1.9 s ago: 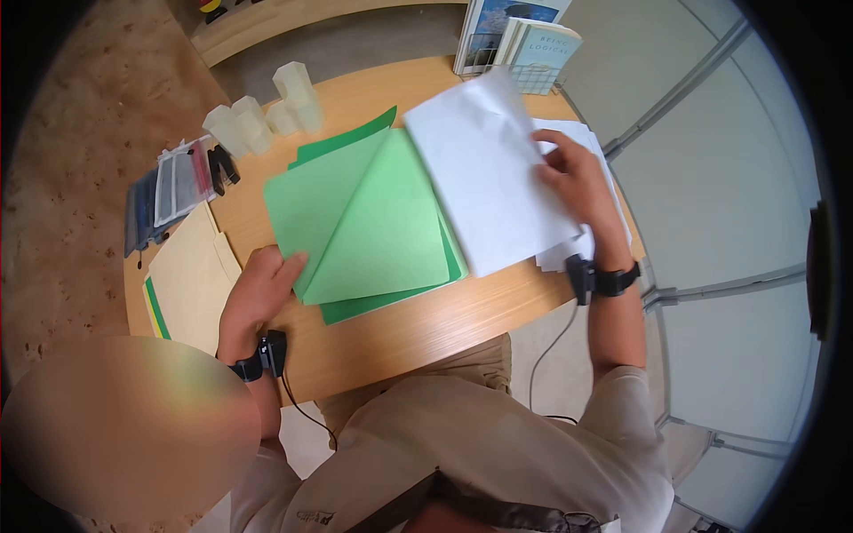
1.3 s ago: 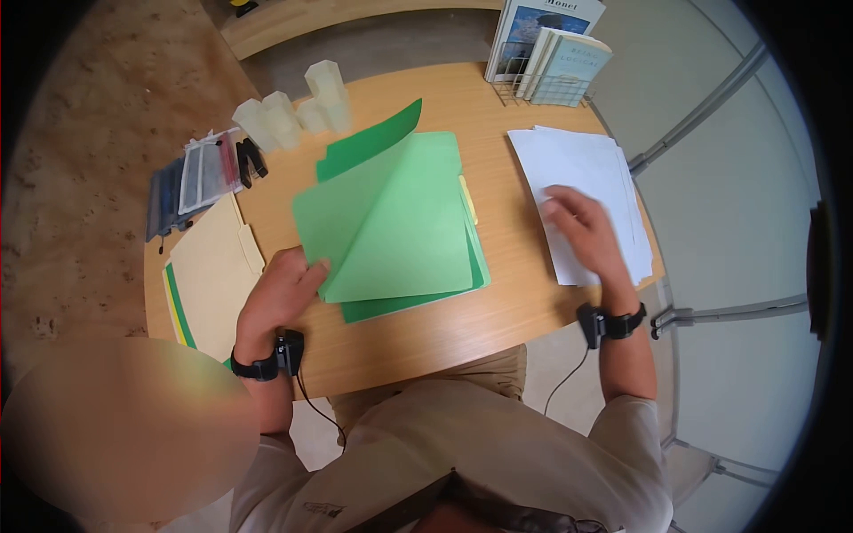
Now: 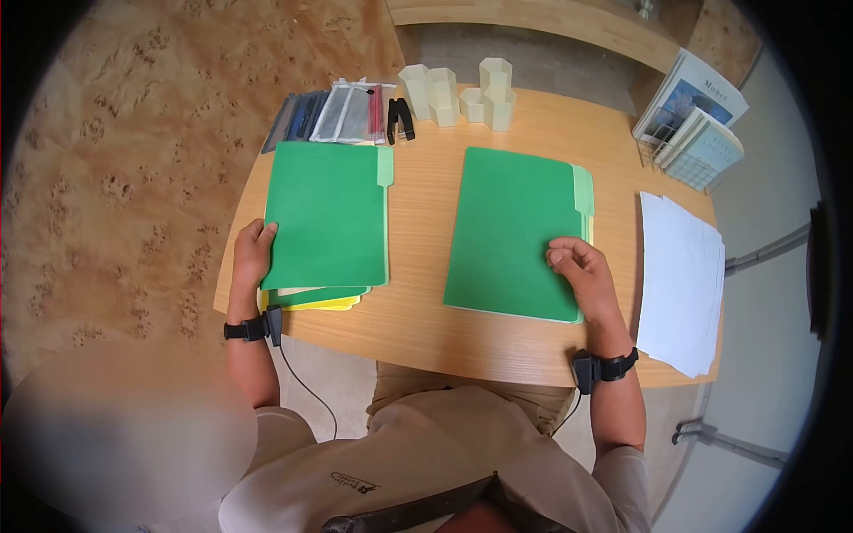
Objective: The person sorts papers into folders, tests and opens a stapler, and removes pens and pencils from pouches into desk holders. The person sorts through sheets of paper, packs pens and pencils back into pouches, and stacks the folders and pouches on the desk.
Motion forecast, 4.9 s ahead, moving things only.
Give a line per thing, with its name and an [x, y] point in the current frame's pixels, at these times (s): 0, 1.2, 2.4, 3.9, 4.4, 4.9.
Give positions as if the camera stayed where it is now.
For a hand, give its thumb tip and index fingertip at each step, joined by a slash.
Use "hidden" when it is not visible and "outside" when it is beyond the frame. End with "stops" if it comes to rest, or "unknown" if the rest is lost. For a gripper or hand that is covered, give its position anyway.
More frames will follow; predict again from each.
green file folder: [516, 233] [522, 234] [521, 233] [534, 232] [525, 222] [535, 226]
white paper sheet: hidden hidden [539, 308] [538, 317] [562, 274] [590, 263]
left hand: [272, 222]/[275, 232] [458, 269]/[470, 223] [499, 259]/[487, 228] [478, 277]/[493, 224] [507, 316]/[530, 249] [506, 286]/[489, 286]
right hand: [554, 254]/[549, 248] [579, 239]/[587, 225] [578, 228]/[590, 206] [574, 234]/[581, 216] [568, 232]/[573, 220] [631, 261]/[632, 239]

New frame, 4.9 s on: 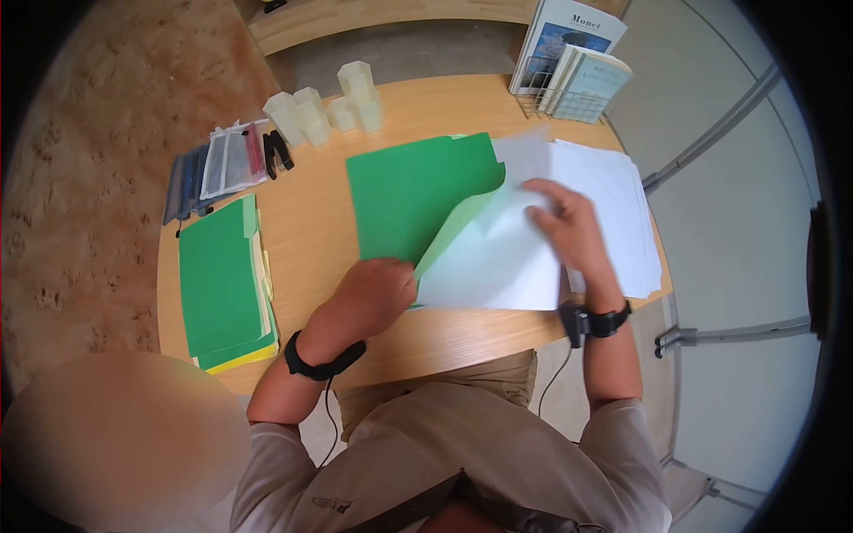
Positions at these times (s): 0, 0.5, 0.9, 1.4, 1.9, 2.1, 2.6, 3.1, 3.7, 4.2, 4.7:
green file folder: [424, 213] [440, 221] [440, 220] [441, 207] [299, 235] [233, 274] [229, 285] stops
white paper sheet: [493, 229] [604, 219] stops
green file folder: hidden hidden hidden [420, 220] [420, 220] [420, 220] [420, 220] [420, 220] [419, 211] [418, 214] [402, 210]
left hand: [413, 282]/[398, 287] [406, 279]/[389, 286] [406, 284]/[391, 286] [405, 287]/[393, 271] [227, 267]/[231, 258] [181, 301]/[186, 294] [217, 283]/[203, 261] [378, 258]/[371, 214] [377, 255]/[370, 210] [377, 261]/[370, 216] [386, 252]/[368, 221]
right hand: [534, 213]/[529, 192] [637, 225]/[636, 208] [538, 237]/[534, 216] [501, 223]/[494, 214] [468, 227]/[458, 219] [472, 221]/[464, 216] [470, 226]/[474, 204] [475, 231]/[482, 199] [475, 219]/[478, 191] [489, 195]/[485, 184] [440, 208]/[444, 176]

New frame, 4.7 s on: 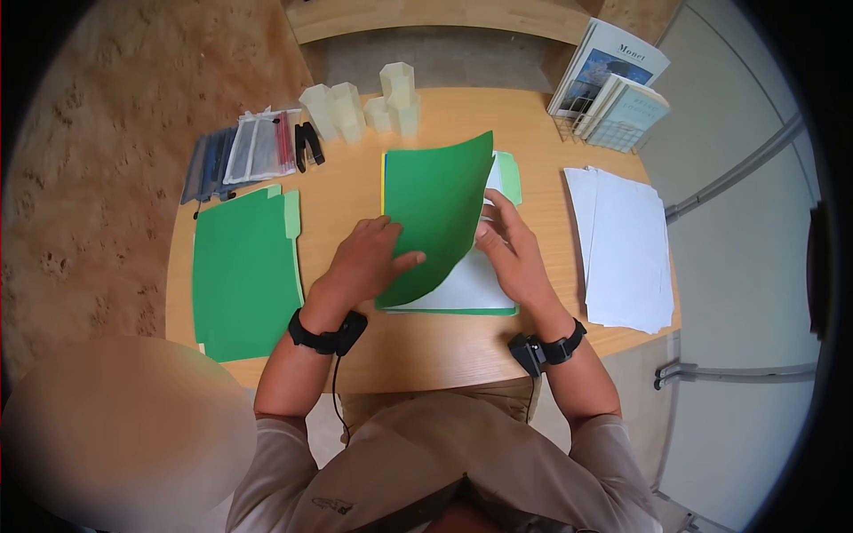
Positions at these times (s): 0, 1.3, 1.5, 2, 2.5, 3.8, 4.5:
green file folder: [437, 224] [432, 216] [435, 217] [441, 210] [458, 232] [450, 222] [317, 220]
white paper sheet: [467, 277] [461, 243] [463, 244] [467, 239] [614, 222] [620, 243] [620, 243]
left hand: [413, 262]/[398, 228] [411, 265]/[405, 264] [412, 268]/[406, 267] [412, 270]/[401, 269] [408, 272]/[400, 266] [379, 215]/[373, 191] [244, 222]/[247, 207]
right hand: [476, 227]/[482, 194] [488, 258]/[519, 230] [487, 260]/[517, 240] [486, 248]/[512, 205] [641, 253]/[662, 216] [511, 224]/[502, 219] [507, 226]/[496, 233]

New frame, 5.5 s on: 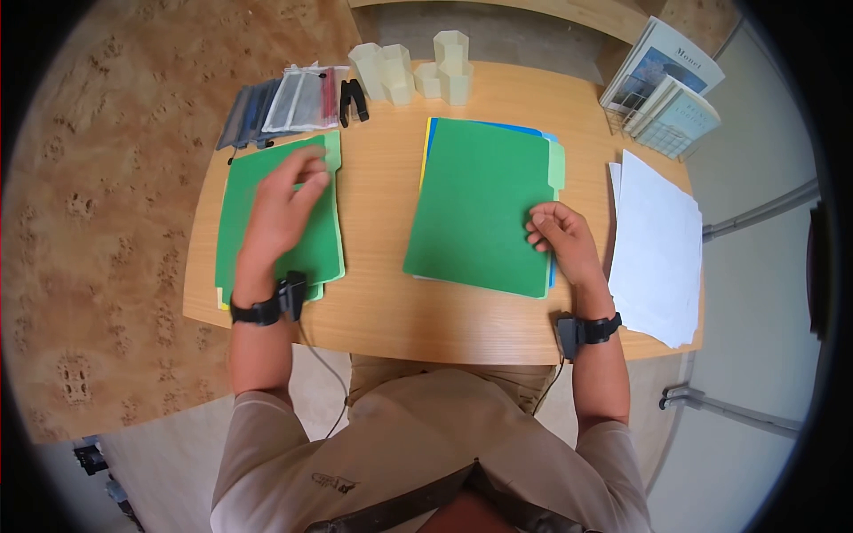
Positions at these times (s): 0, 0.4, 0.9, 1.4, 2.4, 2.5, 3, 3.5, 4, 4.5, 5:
green file folder: [482, 207] [482, 207] [489, 205] [494, 210] [460, 184] [460, 183] [464, 193] [488, 209] [484, 208] [481, 203] [460, 195]
white paper sheet: hidden hidden hidden [512, 294] [496, 220] [498, 220] [548, 196] [648, 243] stops
left hand: [323, 176]/[318, 154] [425, 213]/[423, 187] [426, 216]/[428, 183] [468, 286]/[495, 227] [429, 220]/[437, 212] [428, 221]/[437, 211] [429, 221]/[435, 216] [430, 224]/[438, 216] [442, 246]/[445, 217] [418, 179]/[405, 152] [411, 187]/[410, 159]
right hand: [537, 215]/[529, 217] [554, 208]/[555, 199] [546, 217]/[555, 197] [556, 202]/[553, 187] [541, 212]/[552, 190] [541, 213]/[551, 192] [593, 208]/[594, 210] [684, 267]/[694, 255] [589, 200]/[574, 180] [541, 212]/[551, 168] [534, 211]/[546, 168]

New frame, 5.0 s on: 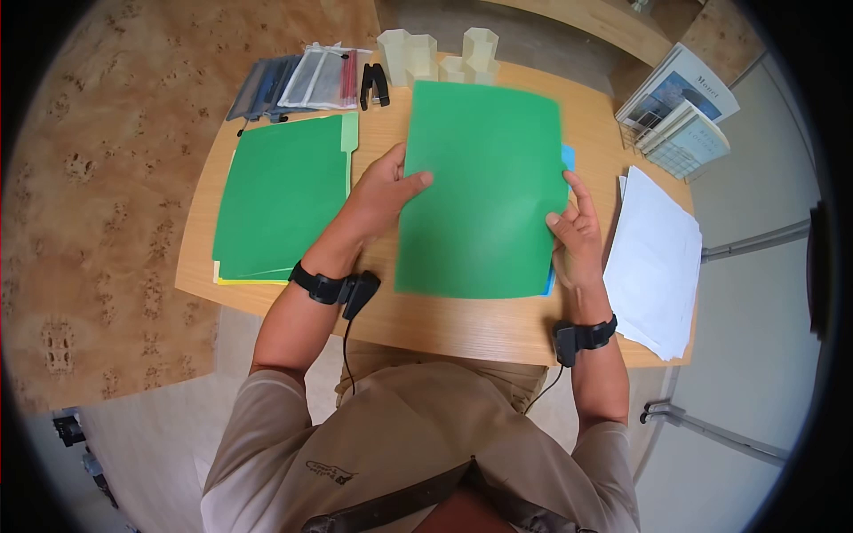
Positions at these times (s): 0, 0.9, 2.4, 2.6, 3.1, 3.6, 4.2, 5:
green file folder: [480, 189] [284, 196] stops
blue file folder: [568, 160] [568, 160] [496, 192] [496, 183] [499, 194] [499, 205] [511, 204] [511, 204]
yellow file folder: [476, 119] [476, 119] [458, 117] [457, 106] [463, 107] [464, 127] stops
left hand: [435, 175]/[434, 148] [241, 218]/[234, 182] [444, 178]/[446, 178] [438, 172]/[442, 174] [440, 176]/[443, 181] [443, 164]/[447, 154] [476, 157]/[477, 149] [475, 145]/[482, 137]
right hand: [550, 213]/[564, 173] [539, 215]/[529, 199] [525, 226]/[517, 213] [558, 207]/[563, 192] [554, 208]/[572, 186] [556, 212]/[570, 190] [391, 280]/[396, 248] [406, 268]/[415, 243]

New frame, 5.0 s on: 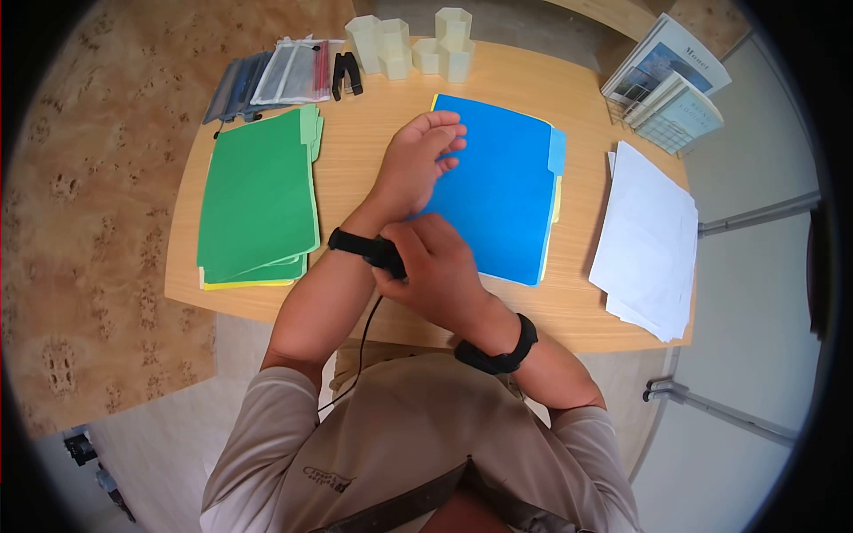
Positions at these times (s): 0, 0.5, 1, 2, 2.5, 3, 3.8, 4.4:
blue file folder: [490, 188] [490, 188] [490, 188] [490, 188] [490, 188] [471, 188] [472, 192] [496, 186]
left hand: [449, 128]/[457, 119] [437, 140]/[444, 136] [551, 273]/[560, 243] [490, 151]/[487, 157] [404, 136]/[408, 142] [414, 148]/[409, 130] [411, 149]/[421, 148] [440, 212]/[448, 151]
right hand: [384, 261]/[390, 235] [395, 247]/[405, 221] [528, 117]/[530, 109] [545, 124]/[537, 119] [536, 166]/[526, 164] [544, 180]/[550, 166] [541, 177]/[545, 165] [560, 173]/[559, 179]

